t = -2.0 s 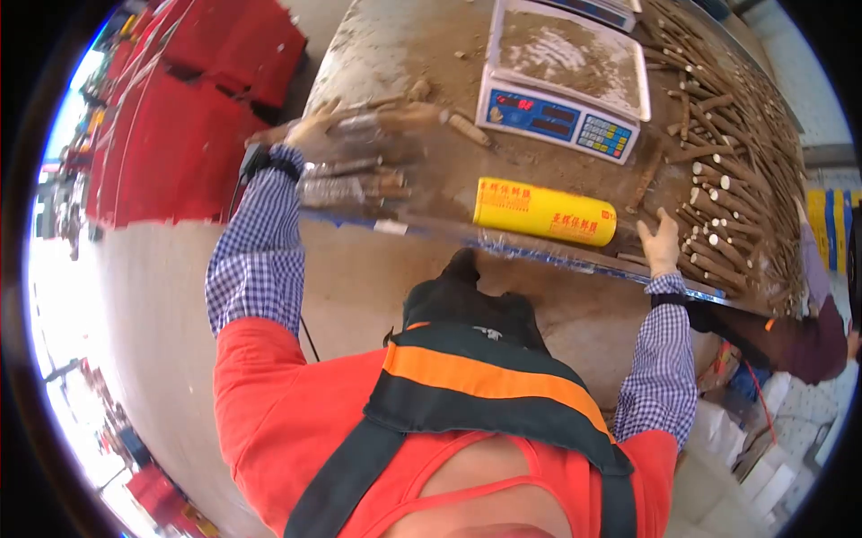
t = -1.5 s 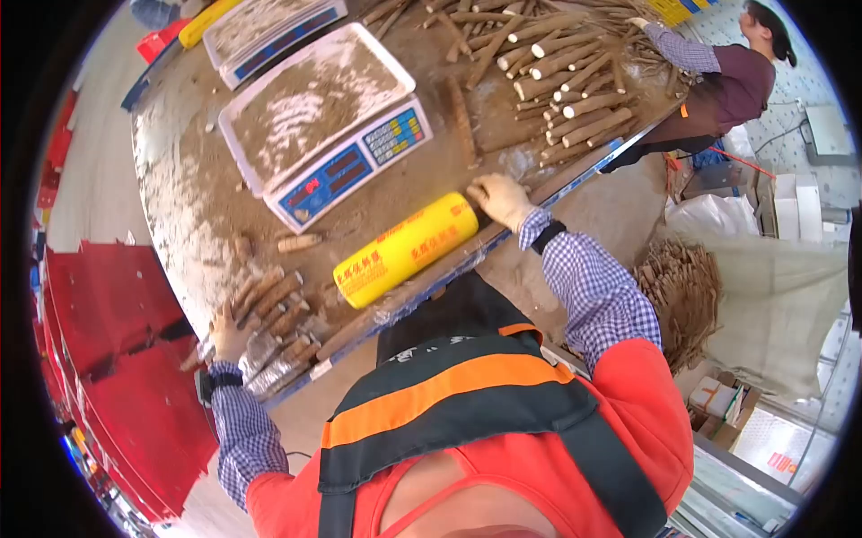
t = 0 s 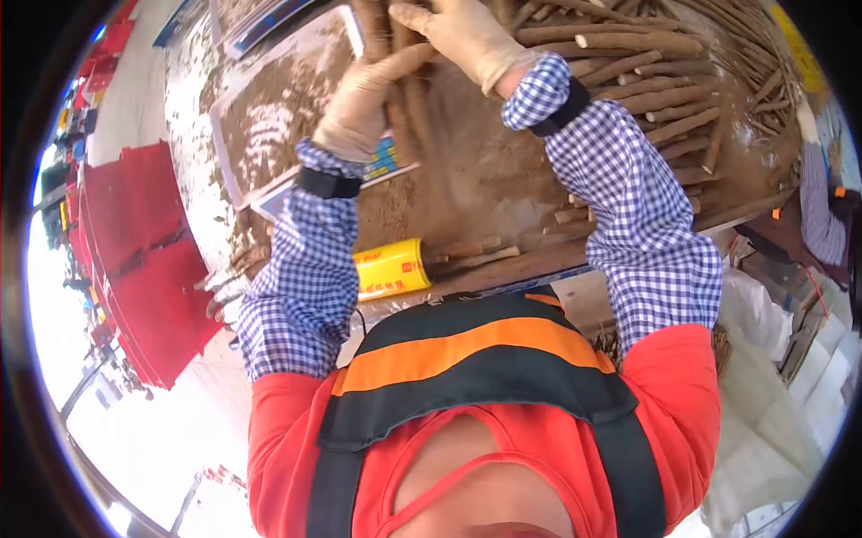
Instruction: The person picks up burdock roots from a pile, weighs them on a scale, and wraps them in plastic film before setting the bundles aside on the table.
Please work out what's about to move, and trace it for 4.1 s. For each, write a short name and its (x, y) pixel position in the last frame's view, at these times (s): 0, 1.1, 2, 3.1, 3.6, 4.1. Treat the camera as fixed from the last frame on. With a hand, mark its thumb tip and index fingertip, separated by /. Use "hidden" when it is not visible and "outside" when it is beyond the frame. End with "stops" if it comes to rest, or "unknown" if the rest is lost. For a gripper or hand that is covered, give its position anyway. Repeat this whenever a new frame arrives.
yellow plastic film roll: (388, 269) (388, 269) (388, 269) (388, 269) (367, 260) (369, 259)
burdock root bundle: (401, 74) (302, 101) (344, 103) (389, 321) (414, 308) (430, 301)

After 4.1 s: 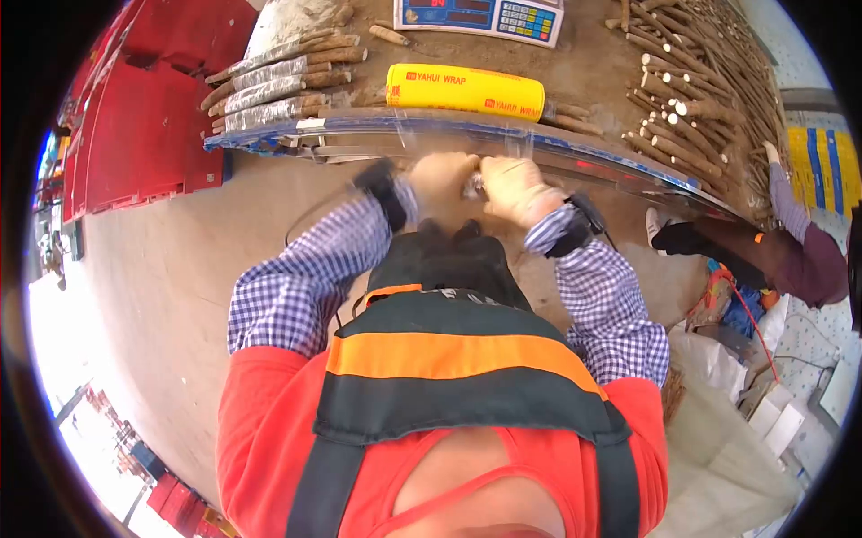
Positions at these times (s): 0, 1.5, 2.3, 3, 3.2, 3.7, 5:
burdock root bundle: (474, 184) (482, 189) (315, 38) hidden hidden hidden hidden
burdock root bundle: hidden hidden hidden (697, 111) (677, 64) outside outside
left hand: (457, 200)/(464, 169) (474, 183)/(495, 139) (379, 2)/(382, 3) (703, 106)/(696, 92) (693, 68)/(680, 60) outside outside
right hand: (479, 200)/(483, 168) (491, 185)/(487, 158) (677, 116)/(689, 121) (728, 140)/(738, 148) (721, 126)/(731, 138) outside (688, 75)/(690, 74)

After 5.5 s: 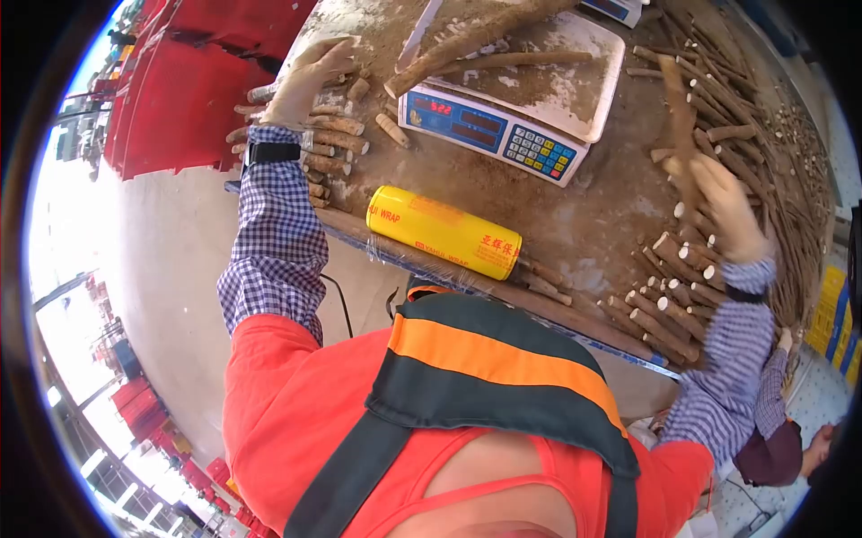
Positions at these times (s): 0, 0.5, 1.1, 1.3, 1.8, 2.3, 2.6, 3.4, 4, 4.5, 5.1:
yellow plastic film roll: (444, 233) (444, 233) (444, 233) (444, 233) (446, 226) (420, 243) (425, 242) (434, 232) (432, 240) (439, 229) (439, 229)
burdock root bundle: (478, 40) (525, 25) (538, 145) (526, 229) (493, 242) (427, 309) (420, 310) (430, 304) (415, 311) (415, 299) (419, 343)
thin burdock root: (680, 124) (602, 191) (600, 169) stops
left hand: (342, 45)/(351, 40) (511, 66)/(502, 9) (527, 214)/(539, 162) (458, 253)/(452, 204) (438, 257)/(432, 248) (404, 335)/(406, 319) (386, 352)/(394, 327) (403, 324)/(403, 307) (397, 321)/(403, 305) (404, 298)/(420, 283) (399, 355)/(420, 342)
right hand: (697, 166)/(680, 163) (591, 188)/(582, 194) (477, 219)/(507, 183) (489, 293)/(512, 260) (497, 301)/(506, 275) (417, 344)/(423, 324) (419, 326)/(421, 312) (410, 335)/(418, 316) (391, 359)/(406, 337) (419, 309)/(418, 299) (415, 350)/(417, 330)

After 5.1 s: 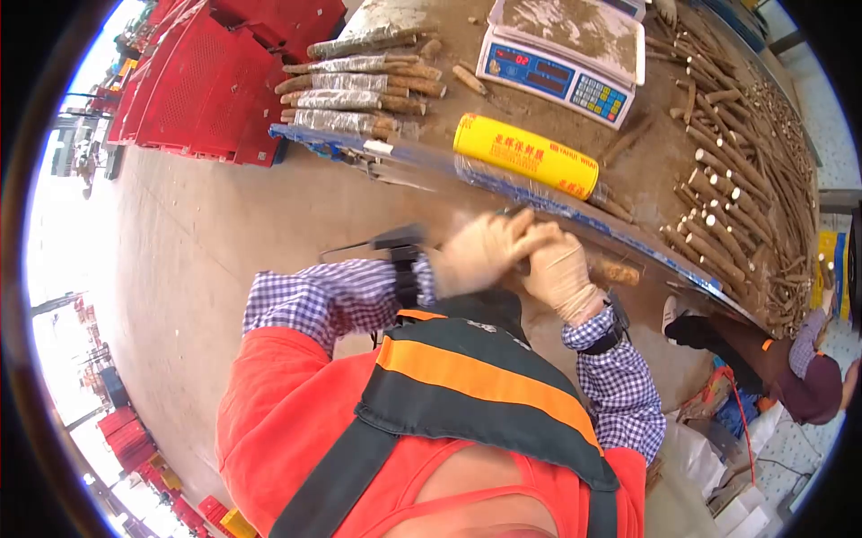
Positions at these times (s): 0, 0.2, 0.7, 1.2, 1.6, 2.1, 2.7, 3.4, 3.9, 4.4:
burdock root bundle: (525, 253) (409, 71) (385, 33) hidden hidden hidden (379, 27) stops
burdock root bundle: hidden hidden hidden hidden (756, 237) (761, 230) (601, 19) (580, 18) stops
left hand: (510, 262)/(544, 230) (429, 100)/(448, 53) (387, 27)/(388, 25) (588, 66)/(594, 62) (747, 230)/(754, 206) (756, 232)/(750, 232) (588, 32)/(584, 36) outside outside outside
right hand: (517, 266)/(524, 237) (520, 143)/(543, 86) (579, 201)/(599, 184) (726, 250)/(729, 250) (756, 241)/(757, 255) (758, 233)/(752, 232) (599, 21)/(606, 27) (659, 141)/(677, 135) (625, 55)/(640, 56) (641, 63)/(646, 73)

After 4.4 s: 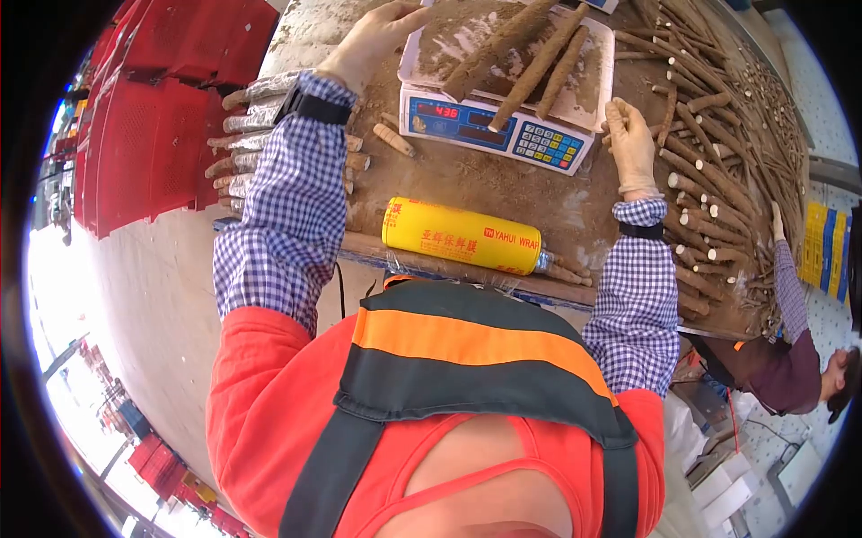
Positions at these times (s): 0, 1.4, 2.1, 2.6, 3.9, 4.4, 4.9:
yellow plastic film roll: (462, 235) (462, 235) (462, 235) (462, 235) (462, 235) (461, 213) (455, 258)
burdock root bundle: (519, 61) (544, 35) (534, 64) (531, 64) (538, 208) (551, 253) (420, 322)
left hand: (427, 13)/(422, 10) (563, 67)/(548, 45) (517, 49)/(513, 54) (559, 65)/(537, 30) (529, 200)/(549, 168) (423, 231)/(399, 233) (424, 362)/(430, 344)
right hand: (606, 103)/(613, 105) (655, 156)/(636, 152) (512, 149)/(513, 142) (597, 173)/(606, 171) (520, 215)/(536, 182) (564, 308)/(583, 279) (443, 324)/(431, 303)

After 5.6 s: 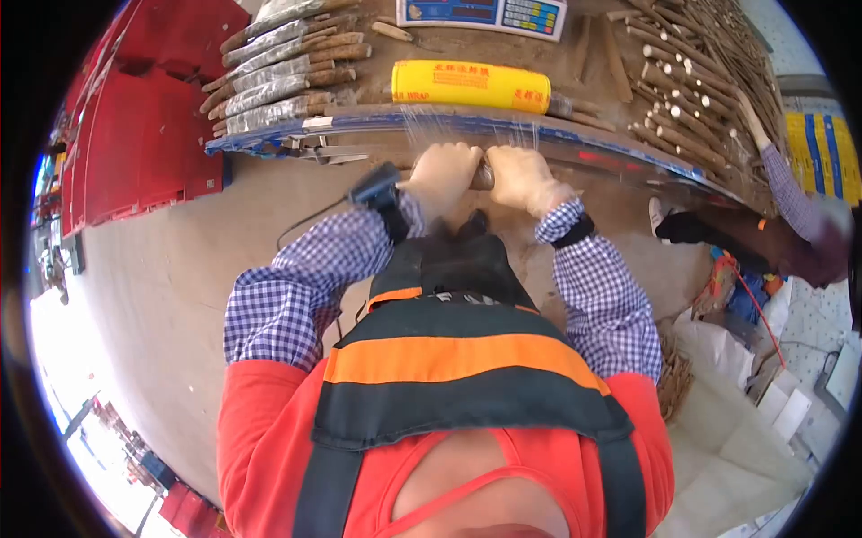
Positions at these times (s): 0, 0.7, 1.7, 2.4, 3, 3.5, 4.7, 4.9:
burdock root bundle: (481, 175) (485, 175) (474, 226) (408, 131) (290, 23) stops
thick burdock root: (616, 61) (616, 61) (616, 61) (611, 57) (652, 56) outside (578, 37) (615, 29)
left hand: (463, 176)/(470, 161) (467, 186)/(470, 162) (459, 142)/(487, 132) (402, 177)/(384, 138) (264, 56)/(269, 26) outside (597, 48)/(588, 32) (636, 39)/(631, 38)
right hand: (489, 188)/(492, 165) (484, 182)/(493, 157) (496, 244)/(495, 230) (613, 87)/(625, 89) (649, 45)/(671, 39) outside (722, 87)/(732, 107) (720, 92)/(720, 108)

